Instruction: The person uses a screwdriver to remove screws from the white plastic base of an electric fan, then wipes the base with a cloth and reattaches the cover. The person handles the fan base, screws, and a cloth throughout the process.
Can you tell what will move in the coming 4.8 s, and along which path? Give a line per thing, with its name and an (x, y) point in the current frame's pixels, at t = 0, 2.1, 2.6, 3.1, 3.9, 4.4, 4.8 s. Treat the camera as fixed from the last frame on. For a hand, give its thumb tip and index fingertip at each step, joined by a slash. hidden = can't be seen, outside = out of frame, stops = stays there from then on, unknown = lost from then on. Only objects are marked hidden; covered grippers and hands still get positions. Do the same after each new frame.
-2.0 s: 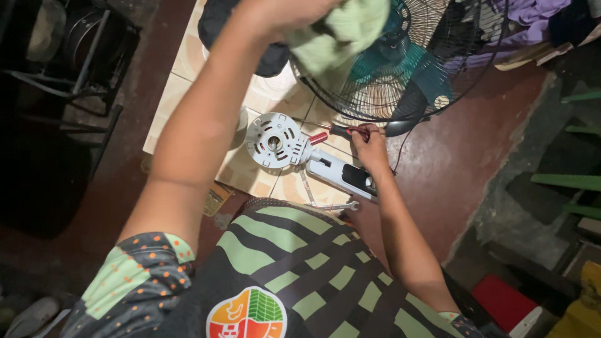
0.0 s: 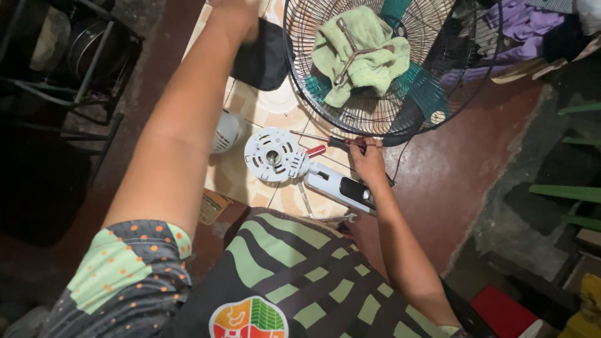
white fan motor with switch column: (302, 166) (302, 166) (302, 166) (302, 166) (302, 163) (309, 162) (316, 154)
black and red screwdriver: (342, 144) (343, 141) (341, 140) (345, 156) stops
right hand: (352, 145)/(359, 141) (355, 144)/(360, 141) (355, 144)/(363, 138) (360, 147)/(367, 138) (305, 175)/(317, 147) (311, 170)/(323, 140) (317, 163)/(331, 133)

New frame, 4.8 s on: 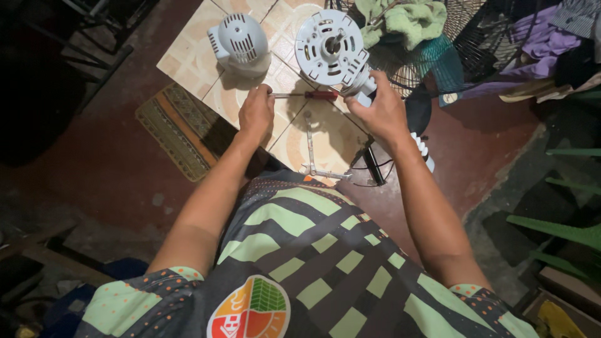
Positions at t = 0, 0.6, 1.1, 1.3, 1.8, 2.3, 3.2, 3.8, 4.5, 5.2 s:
white fan motor with switch column: (357, 80) (343, 92) (348, 88) (348, 89) (343, 94) (342, 86) (342, 87) (337, 88) (333, 91) (332, 90)
left hand: (273, 96)/(269, 92) (324, 151)/(325, 147) (346, 148)/(355, 141) (334, 147)/(332, 147) (325, 134)/(324, 134) (329, 135)/(334, 128) (310, 127)/(313, 120) (279, 84)/(281, 76) (272, 91)/(275, 83) (274, 85)/(270, 80)
right hand: (347, 100)/(367, 75) (340, 112)/(354, 86) (343, 108)/(358, 83) (343, 110)/(355, 85) (338, 113)/(351, 87) (335, 108)/(347, 83) (335, 111)/(352, 77) (332, 116)/(351, 84) (328, 119)/(346, 88) (328, 119)/(346, 87)

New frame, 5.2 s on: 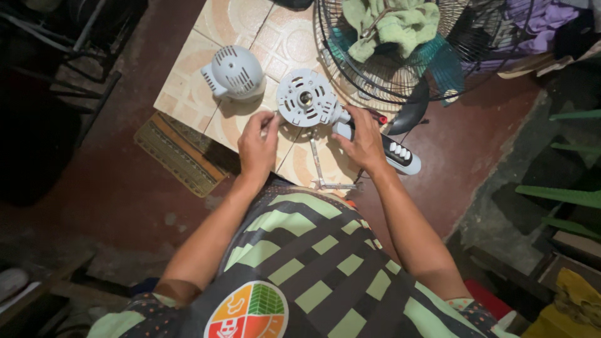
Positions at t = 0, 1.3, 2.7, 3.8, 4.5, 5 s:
white fan motor with switch column: (335, 115) (338, 116) (334, 116) (333, 115) (329, 116) (319, 118)
black and red screwdriver: (377, 116) (377, 116) (384, 78) (308, 89) (305, 92) (308, 96)
left hand: (277, 119)/(272, 114) (293, 96)/(281, 86) (281, 91)/(285, 86) (285, 88)/(289, 84) (292, 94)/(288, 85) (293, 94)/(283, 86)
right hand: (335, 139)/(349, 107) (337, 141)/(350, 107) (395, 95)/(411, 75) (320, 103)/(308, 70) (319, 112)/(301, 82) (300, 110)/(306, 78)

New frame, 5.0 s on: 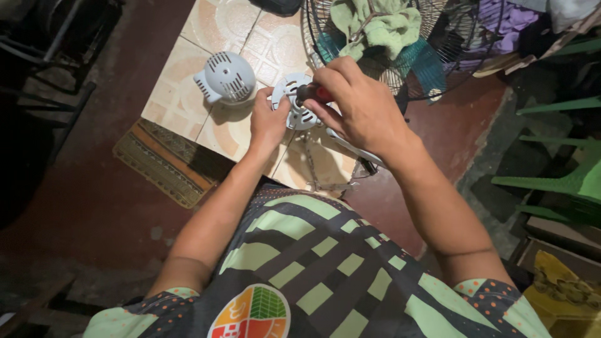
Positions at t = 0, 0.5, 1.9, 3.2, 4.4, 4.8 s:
white fan motor with switch column: (312, 120) (325, 119) (325, 118) (310, 121) (288, 104) (288, 109)
black and red screwdriver: (313, 93) (321, 84) (316, 94) (301, 94) (294, 96) (286, 98)
right hand: (307, 106)/(314, 74) (318, 92)/(326, 66) (333, 109)/(325, 87) (305, 106)/(305, 82) (288, 105)/(307, 80) (288, 108)/(290, 82)

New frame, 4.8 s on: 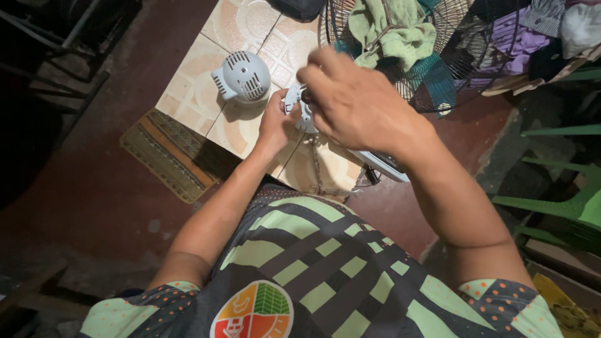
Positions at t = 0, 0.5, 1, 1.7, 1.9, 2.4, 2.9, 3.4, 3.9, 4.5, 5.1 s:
white fan motor with switch column: (302, 111) (305, 113) (310, 121) (325, 124) (334, 124) (337, 126) (337, 126) (337, 126) (337, 126) (332, 127) (326, 123)
black and red screwdriver: (308, 96) (308, 95) (308, 94) (309, 84) (333, 81) (422, 102) (380, 115) (389, 120) (379, 122) (362, 121) (352, 124)
left hand: (300, 103)/(295, 92) (299, 105)/(287, 88) (299, 103)/(289, 88) (300, 102)/(288, 89) (299, 101)/(289, 90) (273, 121)/(272, 120) (272, 121)/(274, 117) (291, 137)/(288, 131) (305, 127)/(305, 119) (303, 126)/(298, 113) (296, 120)/(289, 112)
right hand: (308, 107)/(312, 81) (322, 113)/(320, 92) (305, 100)/(324, 83) (296, 96)/(319, 76) (327, 93)/(347, 65) (441, 93)/(448, 88) (387, 117)/(397, 101) (394, 123)/(406, 109) (382, 125)/(394, 110) (362, 129)/(374, 111) (350, 131)/(360, 112)

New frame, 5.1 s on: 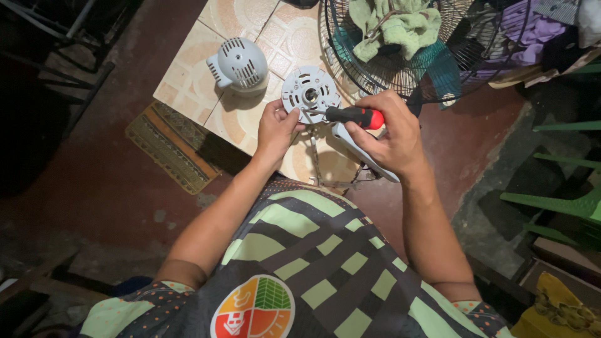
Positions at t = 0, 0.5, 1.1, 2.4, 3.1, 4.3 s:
white fan motor with switch column: (327, 115) (324, 114) (313, 99) stops
black and red screwdriver: (351, 116) (347, 119) (331, 117) (319, 118) (319, 109) (323, 111)
right hand: (350, 124)/(360, 104) (346, 132)/(353, 107) (327, 134)/(339, 111) (316, 131)/(329, 107) (309, 115)/(327, 100) (313, 119)/(341, 107)

